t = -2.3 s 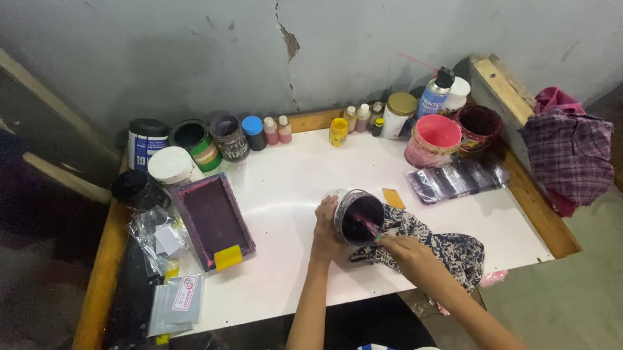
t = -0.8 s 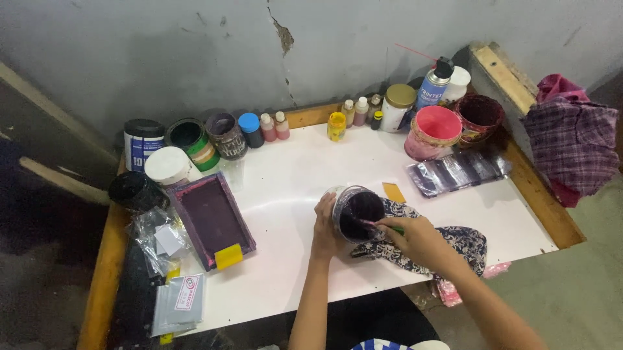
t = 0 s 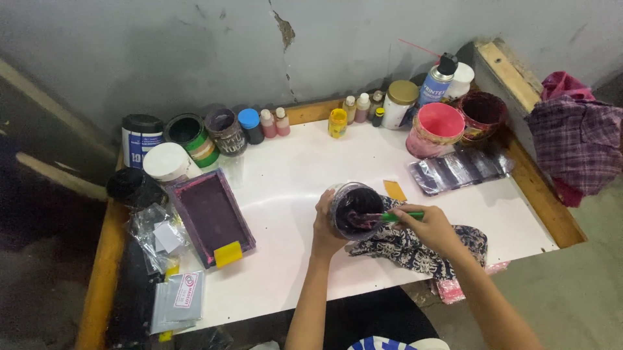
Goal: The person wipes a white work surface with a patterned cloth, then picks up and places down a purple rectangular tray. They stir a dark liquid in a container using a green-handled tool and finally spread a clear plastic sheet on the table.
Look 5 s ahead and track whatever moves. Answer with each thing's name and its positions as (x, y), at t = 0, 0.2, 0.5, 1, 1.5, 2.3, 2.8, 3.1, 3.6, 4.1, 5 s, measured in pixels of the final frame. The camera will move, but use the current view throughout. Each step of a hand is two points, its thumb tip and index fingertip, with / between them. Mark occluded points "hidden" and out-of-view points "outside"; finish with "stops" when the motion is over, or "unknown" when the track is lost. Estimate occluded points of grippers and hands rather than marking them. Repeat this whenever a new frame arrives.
ink-stained white tub of dark ink: (355, 210) (353, 208) (350, 203) (344, 202) (330, 197) (335, 197) (335, 197) (335, 197) (335, 197) (337, 198) (340, 199)
green-handled spatula: (383, 218) (379, 223) (367, 228) (371, 218) (372, 212) (371, 211) (370, 210) (370, 210) (369, 217) stops
left hand: (362, 224)/(333, 194) (359, 219)/(330, 194) (357, 215)/(326, 195) (351, 209)/(329, 198) (349, 208)/(307, 193) (356, 213)/(316, 189) (355, 216)/(312, 192) (355, 215)/(313, 192) (355, 214)/(314, 191) (358, 216)/(315, 191) (359, 218)/(317, 191)
right hand: (396, 216)/(391, 213) (393, 223)/(388, 221) (387, 235)/(378, 230) (387, 226)/(379, 221) (401, 225)/(393, 220) (396, 237)/(393, 222) (398, 236)/(395, 220) (398, 237)/(395, 222) (392, 241)/(390, 227) (390, 239)/(386, 225) (387, 240)/(384, 225)

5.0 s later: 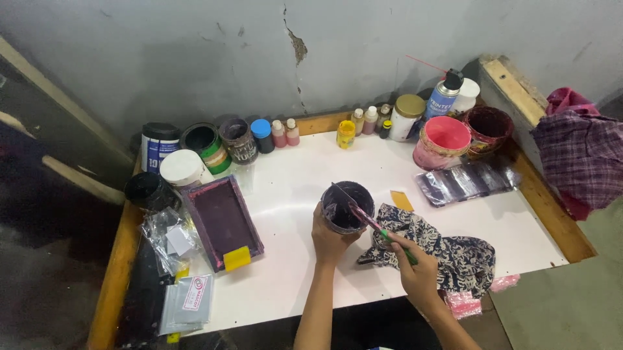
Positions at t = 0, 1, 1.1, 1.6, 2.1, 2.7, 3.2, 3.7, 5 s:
ink-stained white tub of dark ink: (347, 208) (340, 202) (339, 197) (320, 152) (315, 130) stops
green-handled spatula: (372, 223) (371, 209) (369, 198) (346, 143) (333, 120) stops
clear plastic sheet: (243, 179) (243, 179) (243, 179) (243, 179) (243, 179) (274, 183) (331, 199) stops
left hand: (364, 227)/(324, 199) (356, 221)/(325, 195) (356, 217)/(316, 191) (334, 169)/(299, 162) (284, 173)/(261, 166) (296, 192)/(298, 181) (342, 209)/(327, 200) (364, 224)/(351, 202) (304, 203)/(304, 202)
right hand: (392, 249)/(390, 234) (404, 236)/(399, 218) (399, 231)/(401, 220) (390, 236)/(394, 222) (390, 237)/(394, 222) (389, 236)/(394, 221) (368, 213)/(379, 202) (370, 220)/(367, 215) (365, 214)/(369, 209)

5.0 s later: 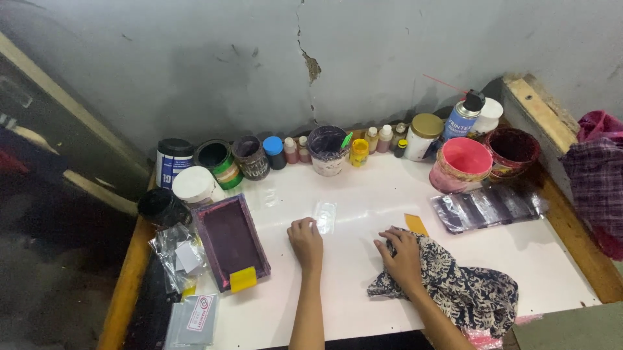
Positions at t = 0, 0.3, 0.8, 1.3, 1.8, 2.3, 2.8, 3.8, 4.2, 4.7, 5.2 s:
clear plastic sheet: (336, 222) (368, 237) (372, 249) (362, 227) (353, 216) (358, 213) (355, 209) (363, 212) (349, 197) (348, 206) (348, 208)
left hand: (313, 225)/(313, 223) (357, 242)/(363, 240) (370, 257)/(365, 249) (327, 229)/(325, 227) (323, 223)/(311, 217) (332, 227)/(322, 212) (330, 228)/(314, 212) (328, 226)/(327, 225) (312, 220)/(313, 217) (321, 222)/(316, 212) (317, 224)/(312, 215)
right hand: (376, 240)/(380, 235) (371, 248)/(390, 222) (378, 254)/(377, 244) (390, 229)/(394, 226) (386, 211)/(398, 207) (396, 213)/(394, 204) (399, 212)/(397, 199) (414, 210)/(414, 204) (400, 208)/(396, 199) (394, 210)/(394, 204) (393, 208)/(396, 197)

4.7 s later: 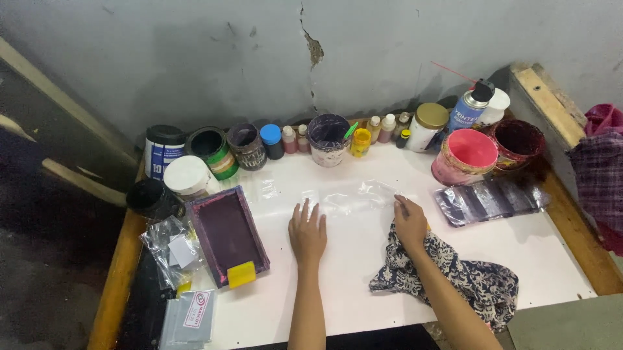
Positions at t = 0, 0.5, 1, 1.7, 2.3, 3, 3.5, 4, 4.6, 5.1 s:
right hand: (397, 204)/(396, 197) (396, 202)/(400, 191) (395, 205)/(404, 198) (381, 206)/(391, 198) (384, 205)/(391, 199) (387, 205)/(392, 198) (368, 209)/(380, 195) (371, 205)/(384, 196) (369, 204)/(388, 190) (381, 200)/(403, 195)

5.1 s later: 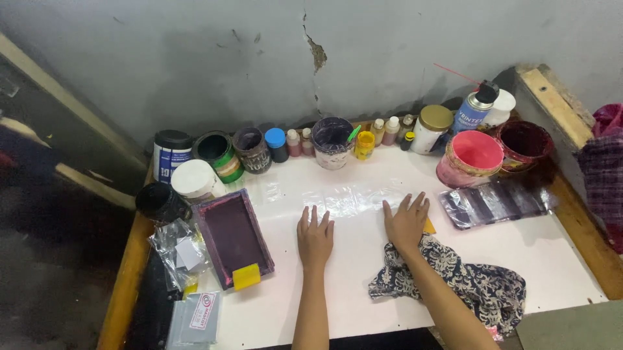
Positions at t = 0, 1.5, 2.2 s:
black and white patterned cloth: (453, 278) (463, 293) (457, 296)
left hand: (332, 221)/(328, 213) (371, 266)/(367, 287) (227, 289)/(216, 283)
right hand: (385, 202)/(407, 197) (421, 268)/(418, 262) (351, 272)/(360, 244)

